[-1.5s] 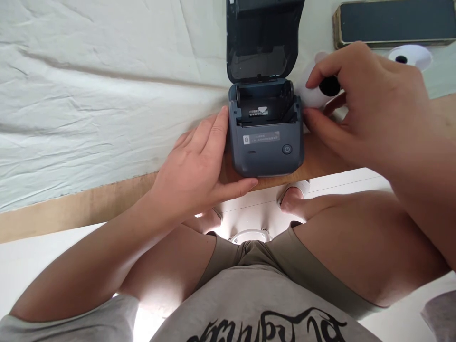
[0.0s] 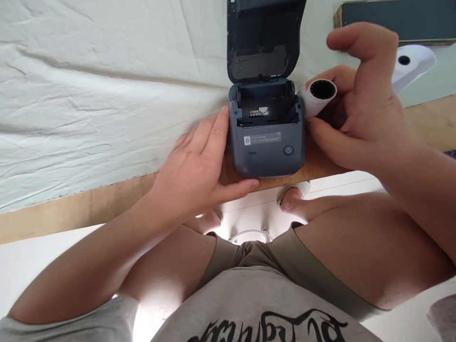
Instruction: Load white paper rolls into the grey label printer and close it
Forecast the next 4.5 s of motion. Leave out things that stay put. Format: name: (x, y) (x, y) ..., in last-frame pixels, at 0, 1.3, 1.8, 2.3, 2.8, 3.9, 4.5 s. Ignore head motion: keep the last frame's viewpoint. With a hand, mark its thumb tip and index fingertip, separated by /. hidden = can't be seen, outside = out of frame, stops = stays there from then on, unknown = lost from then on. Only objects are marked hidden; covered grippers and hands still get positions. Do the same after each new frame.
white paper roll with wide black core: (317, 97) (326, 86) (312, 83) (265, 95) (264, 109) (262, 120) hidden
left hand: (254, 180)/(236, 112) (254, 179)/(235, 109) (258, 183)/(247, 129) (259, 186)/(249, 134) (259, 187)/(250, 134) (247, 178)/(261, 149) (248, 180)/(261, 150)
right hand: (310, 122)/(310, 55) (301, 115)/(323, 59) (305, 101)/(299, 74) (273, 99)/(267, 90) (266, 99)/(268, 99) (293, 98)/(300, 2) (287, 91)/(278, 51)

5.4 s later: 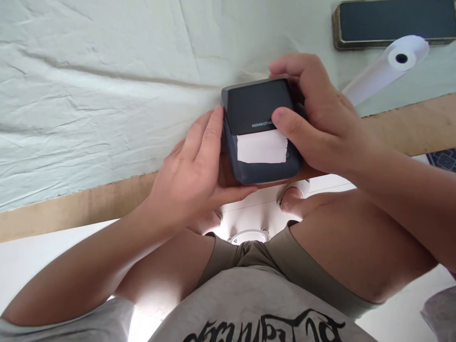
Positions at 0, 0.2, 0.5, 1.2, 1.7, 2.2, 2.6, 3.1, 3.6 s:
left hand: (256, 187)/(231, 107) (252, 186)/(233, 120) (257, 185)/(232, 116) (266, 180)/(228, 89) (252, 192)/(221, 115) (247, 192)/(231, 111) (249, 187)/(233, 110) (227, 186)/(229, 110) (229, 186)/(228, 112)
right hand: (269, 113)/(263, 76) (269, 114)/(266, 79) (269, 116)/(267, 77) (297, 94)/(269, 71) (270, 123)/(271, 69) (276, 52)/(261, 48) (257, 118)/(248, 102) (258, 115)/(254, 95) unknown

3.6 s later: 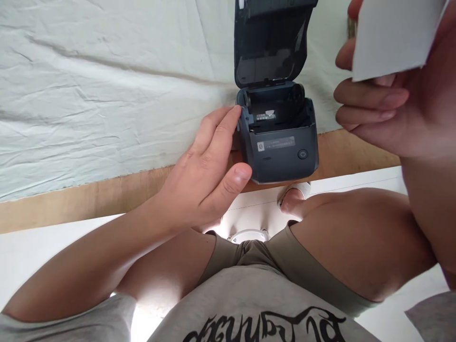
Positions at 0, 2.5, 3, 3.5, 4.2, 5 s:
white paper roll with narrow core: hidden (407, 78) (392, 83) (353, 94) (280, 96) (274, 93)
left hand: (248, 182)/(245, 109) (247, 176)/(248, 103) (248, 175)/(246, 105) (251, 173)/(245, 106) (254, 176)/(248, 109) (252, 181)/(256, 105)

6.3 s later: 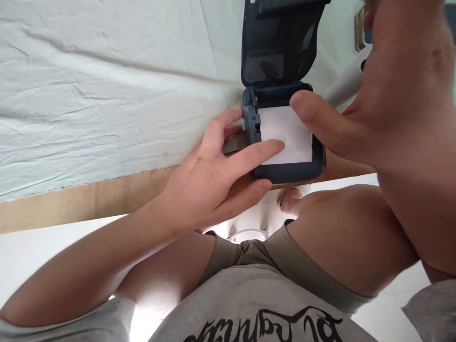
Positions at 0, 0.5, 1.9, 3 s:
left hand: (254, 180)/(280, 149) (257, 178)/(280, 148) (261, 173)/(270, 125) (269, 192)/(255, 118)
right hand: (301, 88)/outside (304, 84)/(302, 27) (279, 108)/(266, 87) (295, 171)/(306, 88)

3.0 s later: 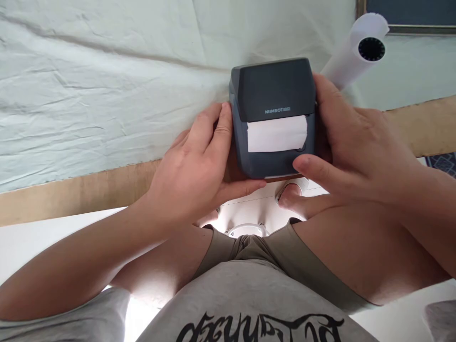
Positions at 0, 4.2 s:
left hand: (259, 186)/(244, 107) (263, 173)/(242, 101)
right hand: (283, 163)/(298, 75) (345, 95)/(371, 51)

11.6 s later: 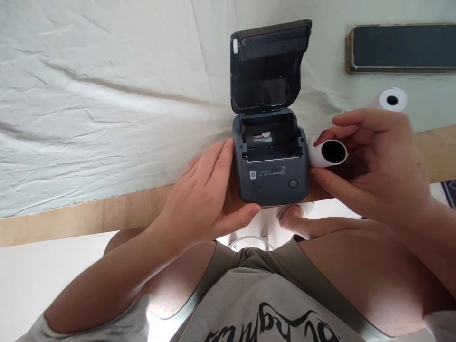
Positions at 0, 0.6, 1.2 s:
white paper roll with wide black core: (328, 152) (333, 141) hidden
right hand: (314, 170)/(324, 124) (332, 159)/(325, 118) unknown

